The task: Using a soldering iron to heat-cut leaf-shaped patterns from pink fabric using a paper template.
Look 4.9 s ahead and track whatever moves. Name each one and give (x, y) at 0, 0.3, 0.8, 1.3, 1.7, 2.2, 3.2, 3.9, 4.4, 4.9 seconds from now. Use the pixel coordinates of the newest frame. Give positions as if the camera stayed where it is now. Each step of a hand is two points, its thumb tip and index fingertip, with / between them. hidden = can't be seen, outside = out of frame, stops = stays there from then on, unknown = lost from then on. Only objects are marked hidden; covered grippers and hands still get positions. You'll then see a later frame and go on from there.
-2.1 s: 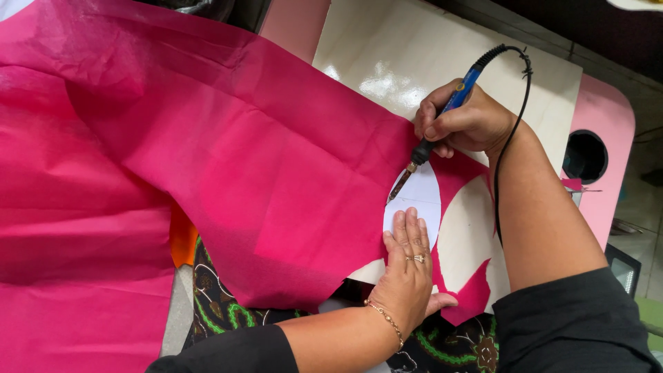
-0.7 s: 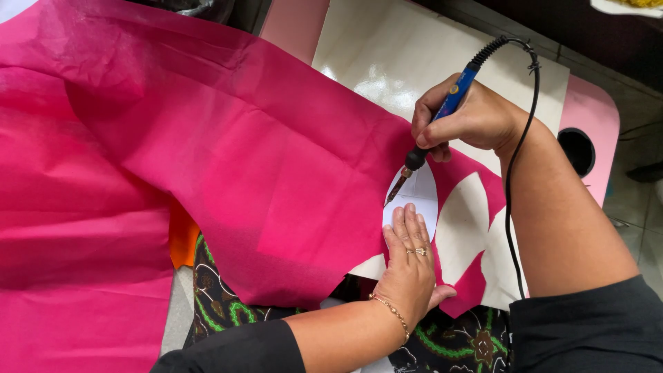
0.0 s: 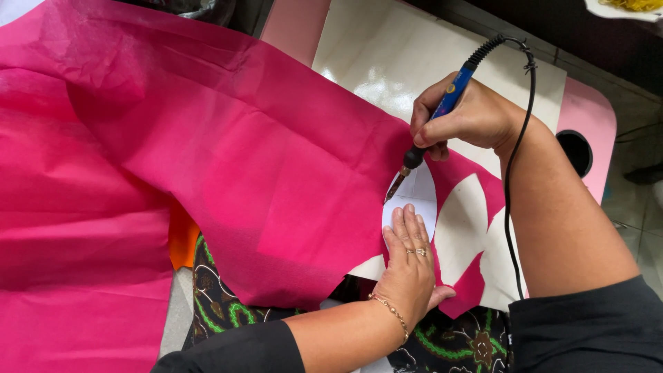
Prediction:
blue soldering iron: (437, 117) (438, 114) (439, 111) (439, 108) (441, 106) (446, 103) (450, 98) (455, 95) (457, 93) (461, 93)
left hand: (456, 290)/(420, 217) (462, 294)/(420, 216) (476, 282)/(418, 214) (476, 269)/(419, 207) (472, 269)/(419, 209) (473, 263)/(416, 204) (471, 261)/(419, 199) (470, 250)/(417, 193) stops
right hand: (421, 142)/(422, 144) (423, 139)/(423, 142) (424, 135)/(424, 136) (426, 133)/(425, 133) (429, 130)/(428, 132) (430, 127)/(431, 128) (437, 118)/(435, 120) (442, 115)/(442, 116) (446, 110)/(445, 111) (449, 107)/(449, 110)

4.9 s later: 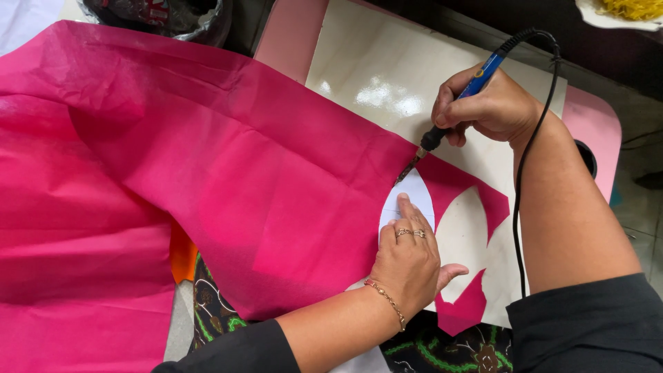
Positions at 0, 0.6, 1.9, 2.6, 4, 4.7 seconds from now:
blue soldering iron: (454, 107) (460, 106) (465, 103) (466, 103) (478, 98) (483, 96)
left hand: (466, 267)/(413, 207) (464, 254)/(412, 199) (399, 215)/(408, 206) stops
right hand: (443, 121)/(442, 124) (449, 119)/(449, 120) (451, 115)/(452, 118) (452, 116)/(454, 117) (461, 110)/(465, 112) (465, 109)/(470, 109)

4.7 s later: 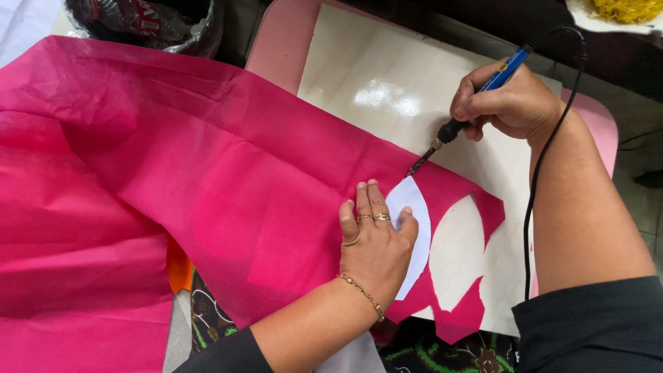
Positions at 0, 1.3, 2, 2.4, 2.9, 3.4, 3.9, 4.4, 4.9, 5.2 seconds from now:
blue soldering iron: (476, 103) (488, 108) (621, 357) outside outside outside outside outside (429, 346) (423, 339)
pink fabric sheet: (213, 194) (213, 194) (213, 194) (198, 215) (196, 221) (202, 233) (222, 233) (227, 219) stops
white leaf-shaped paper template: (415, 236) (415, 236) (415, 236) (417, 243) (419, 244) (421, 243) (437, 233) stops
left hand: (399, 223)/(404, 215) (395, 223)/(404, 214) (389, 239)/(395, 208) (385, 217)/(410, 192) (397, 244)/(403, 211) (398, 274)/(415, 205) (417, 263)/(421, 201) (412, 226)/(413, 198) stops
right hand: (458, 115)/(464, 115) (467, 122)/(471, 124) (578, 323)/(568, 313) outside outside outside outside (432, 349)/(446, 358) (418, 319)/(431, 326) (413, 312)/(424, 319)

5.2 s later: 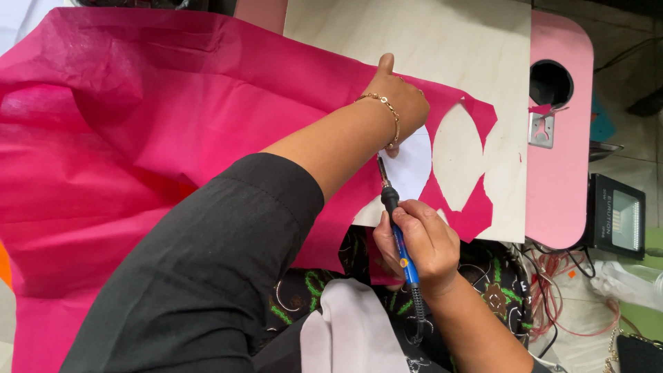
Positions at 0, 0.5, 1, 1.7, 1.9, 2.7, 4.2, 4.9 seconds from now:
blue soldering iron: (398, 233) (397, 232) (395, 233) (397, 233) (397, 236) (401, 241) (405, 243) (408, 248)
left hand: (389, 156)/(390, 132) (389, 156)/(390, 134) (388, 157)/(390, 134) (389, 158)/(389, 134) (388, 157)/(392, 133) (389, 156)/(393, 132) (379, 165)/(388, 134) (378, 164)/(390, 132)
right hand: (387, 211)/(397, 215) (386, 209)/(397, 214) (385, 210)/(397, 214) (386, 212)/(397, 216) (385, 213)/(397, 217) (388, 218)/(400, 221) (392, 221)/(405, 223) (396, 225)/(408, 229)

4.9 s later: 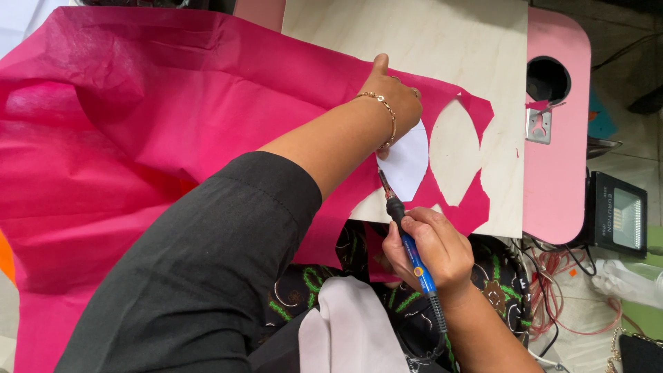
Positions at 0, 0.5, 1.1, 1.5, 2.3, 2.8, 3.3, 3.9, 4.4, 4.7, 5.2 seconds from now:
blue soldering iron: (407, 243) (412, 245) (418, 246) (421, 249) (427, 252) (429, 255) (445, 260) (427, 249) (427, 248) (429, 251) (432, 255)
right hand: (395, 221)/(407, 225) (398, 223)/(411, 227) (400, 226)/(415, 228) (402, 228)/(417, 230) (408, 232)/(423, 235) (411, 236)/(426, 239) (427, 241)/(442, 242) (407, 230)/(422, 230) (407, 228)/(423, 228) (408, 232)/(425, 233) (412, 237)/(427, 238)

